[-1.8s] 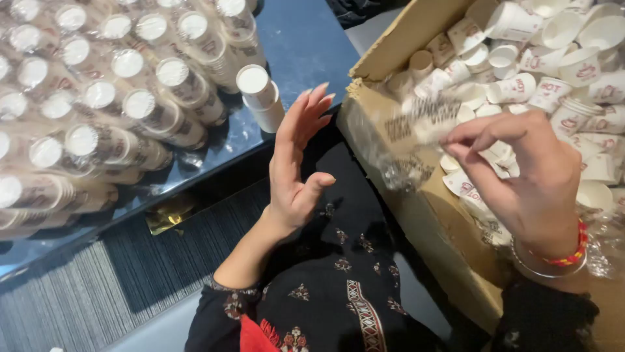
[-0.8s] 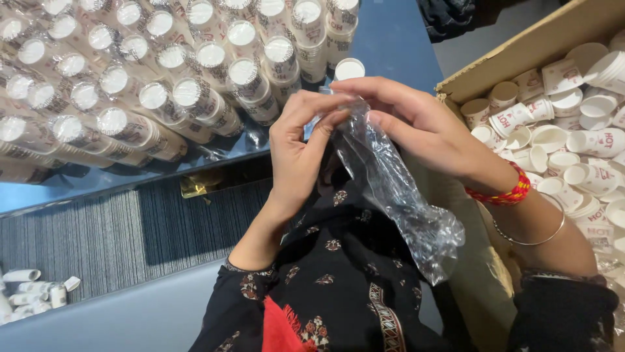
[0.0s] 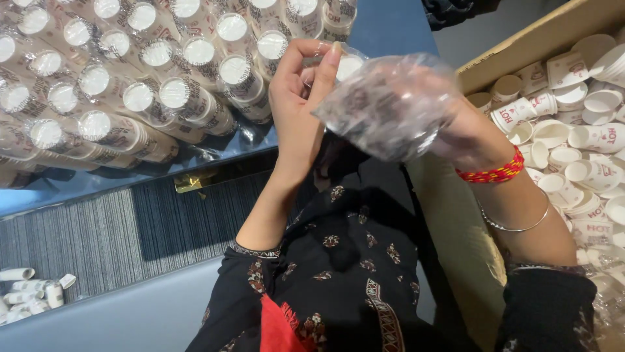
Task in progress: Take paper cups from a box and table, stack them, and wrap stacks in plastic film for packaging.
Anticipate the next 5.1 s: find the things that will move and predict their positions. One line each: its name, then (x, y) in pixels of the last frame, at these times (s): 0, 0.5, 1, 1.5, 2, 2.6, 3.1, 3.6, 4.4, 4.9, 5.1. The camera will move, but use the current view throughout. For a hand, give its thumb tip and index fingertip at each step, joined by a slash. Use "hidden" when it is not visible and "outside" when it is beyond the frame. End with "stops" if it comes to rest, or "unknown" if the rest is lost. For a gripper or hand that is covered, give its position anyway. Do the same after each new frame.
clear printed plastic sleeve: (386, 108) (419, 66) (386, 31) (411, 43) (347, 46) (391, 41) (351, 53) (349, 69) (378, 151) (354, 173) (378, 155)
tall stack of paper cups: (349, 73) (349, 73) (349, 73) (349, 73) (349, 73) (349, 73) (349, 73) (369, 84) (426, 144) (374, 176) (425, 155)
left hand: (335, 56)/(333, 60) (343, 43)/(340, 41) (338, 49)/(344, 51) (331, 50)/(338, 33) (334, 55)/(334, 39) (332, 45)/(337, 35) (325, 75)/(325, 71) (331, 80)/(331, 71) (366, 150)/(373, 144) (397, 200)/(406, 185) (404, 229)/(382, 87)
right hand: (409, 91)/(374, 67) (380, 70)/(380, 59) (376, 61)/(375, 52) (379, 67)/(382, 92) (376, 59)/(373, 68) (371, 64)/(373, 71) (368, 80)/(372, 77) (374, 90)/(373, 79) (382, 189)/(383, 154) (377, 207)/(374, 199) (402, 183)/(390, 167)

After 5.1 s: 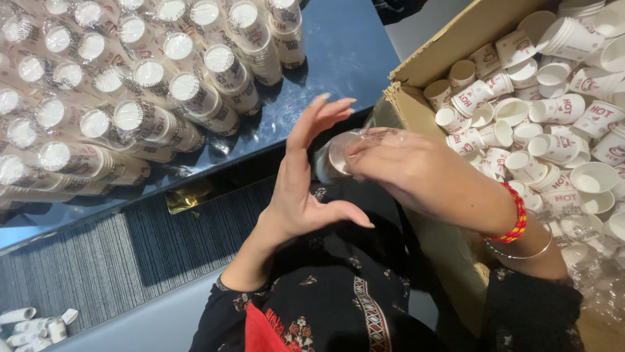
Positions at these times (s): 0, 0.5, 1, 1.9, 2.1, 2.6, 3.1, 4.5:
clear printed plastic sleeve: (342, 154) (362, 151) (349, 166) (329, 177) (328, 180) (324, 206) (263, 79) (302, 12)
tall stack of paper cups: (337, 158) (352, 162) (352, 166) (329, 177) (328, 180) (326, 201) (263, 82) (302, 12)
left hand: (368, 225)/(323, 91) (375, 181)/(360, 134) (374, 197)/(358, 136) (361, 196)/(338, 130) (361, 199)/(326, 113) (369, 171)/(340, 125) (285, 111)/(252, 92) (434, 207)/(449, 181)
right hand: (369, 179)/(355, 164) (389, 156)/(393, 153) (345, 201)/(334, 183) (352, 200)/(333, 186) (359, 203)/(337, 186) (363, 136)/(347, 135) (383, 136)/(379, 84) outside

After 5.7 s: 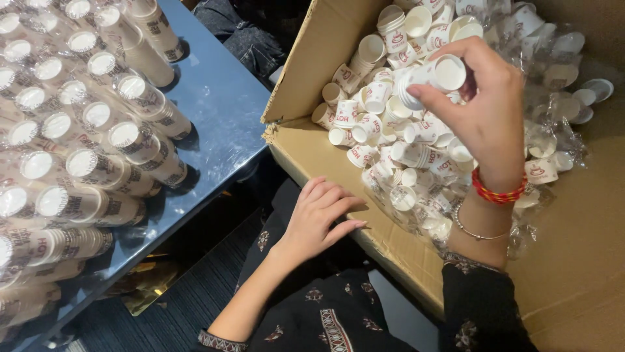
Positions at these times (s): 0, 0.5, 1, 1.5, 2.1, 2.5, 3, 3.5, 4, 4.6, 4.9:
short stack of paper cups: (430, 80) (468, 51) (379, 126) (340, 140) (338, 158) (336, 155) (336, 152) (330, 159) (326, 159) (335, 159) (335, 158)
few nested paper cups: hidden hidden hidden hidden hidden hidden (364, 115) (351, 157) (351, 152) (348, 155) (347, 154)
left hand: (362, 224)/(361, 202) (358, 223)/(355, 205) (347, 180)/(350, 156) (309, 155)/(320, 151) (322, 164)/(332, 158) (318, 163)/(328, 153) (321, 164)/(328, 151) (321, 166)/(327, 153) (323, 167)/(330, 157) stops
right hand: (412, 87)/(434, 65) (441, 72)/(476, 44) (384, 123)/(389, 107) (358, 149)/(357, 120) (359, 147)/(346, 123) (386, 158)/(360, 134) (372, 141)/(370, 95) (355, 176)/(346, 145) (359, 172)/(352, 137) (365, 149)/(353, 109) (395, 117)/(398, 88)

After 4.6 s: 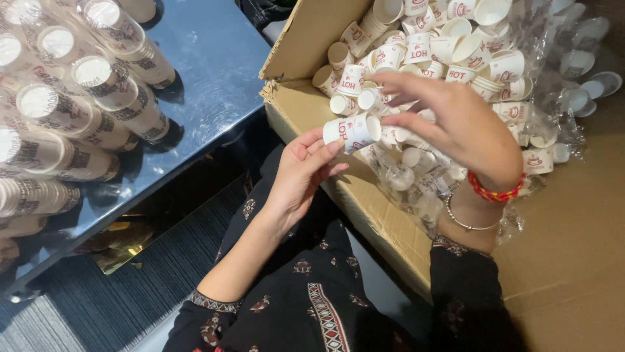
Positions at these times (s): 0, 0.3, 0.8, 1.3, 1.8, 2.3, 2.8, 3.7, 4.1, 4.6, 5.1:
short stack of paper cups: (347, 133) (347, 132) (349, 134) (349, 133) (343, 132) (342, 132) (343, 132) (343, 134) (342, 142) (370, 144) (373, 153)
few nested paper cups: hidden (430, 74) (422, 48) (401, 104) (368, 129) (365, 128) (366, 128) hidden hidden hidden hidden
white paper cup with red print: hidden hidden hidden hidden hidden hidden hidden (374, 123) (356, 146) (378, 129) (383, 136)
left hand: (336, 145)/(342, 129) (335, 144)/(341, 130) (337, 145)/(342, 131) (338, 144)/(343, 130) (337, 145)/(340, 128) (338, 147)/(339, 126) (339, 147)/(338, 128) (343, 153)/(331, 127) (347, 165)/(342, 119) (386, 158)/(369, 100) (388, 163)/(370, 119)
right hand: (385, 124)/(376, 78) (414, 94)/(421, 61) (410, 76)/(435, 53) (397, 128)/(401, 85) (377, 147)/(357, 118) (373, 147)/(358, 111) (420, 117)/(416, 83) (380, 143)/(385, 106) (378, 164)/(368, 141) (457, 78)/(479, 33) (426, 97)/(421, 62)

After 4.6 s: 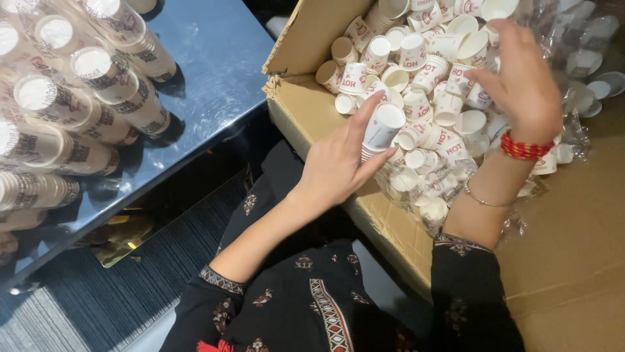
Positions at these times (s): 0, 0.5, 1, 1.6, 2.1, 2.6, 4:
short stack of paper cups: (376, 139) (379, 147) (376, 151) (378, 152) (377, 148) (379, 151) (382, 130)
white paper cup with red print: hidden (424, 77) (389, 126) (391, 136) (388, 133) hidden hidden
white paper cup with red print: hidden hidden hidden hidden (423, 111) (390, 136) (392, 121)
left hand: (392, 153)/(377, 93) (394, 158)/(376, 113) (401, 166)/(370, 101) (393, 162)/(372, 123) (392, 159)/(372, 122) (392, 159)/(371, 127) (390, 145)/(374, 103)
right hand: (465, 73)/(490, 25) (434, 91)/(430, 55) (420, 136)/(386, 101) (427, 102)/(438, 83) (425, 133)/(408, 94) (468, 69)/(471, 30) (423, 119)/(402, 80)

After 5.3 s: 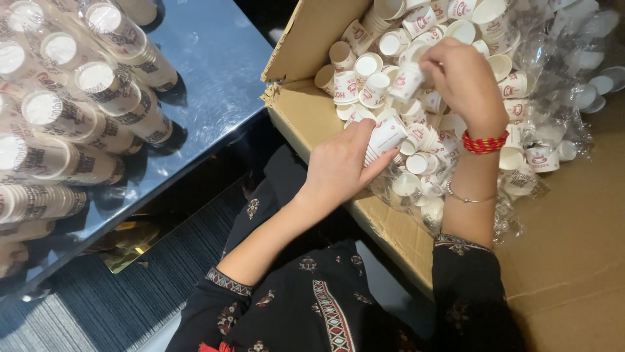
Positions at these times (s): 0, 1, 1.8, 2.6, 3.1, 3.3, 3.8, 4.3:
short stack of paper cups: (379, 144) (379, 144) (378, 143) (383, 145) (391, 149) stops
white paper cup with red print: hidden (482, 37) (390, 128) (394, 132) hidden hidden hidden hidden
white paper cup with red print: hidden hidden hidden (424, 124) (403, 138) stops
white paper cup with red print: hidden hidden hidden hidden hidden hidden (445, 81) (437, 116)
left hand: (394, 153)/(370, 126) (393, 154)/(368, 130) (394, 152)/(369, 125) (397, 156)/(374, 124) (404, 160)/(387, 129) (405, 162)/(387, 130) (403, 162)/(385, 129) (402, 160)/(382, 128)
right hand: (424, 65)/(427, 64) (457, 58)/(482, 26) (402, 114)/(391, 102) (418, 150)/(398, 104) (433, 101)/(431, 72) (413, 114)/(410, 93) (431, 99)/(428, 70) (438, 137)/(427, 101)

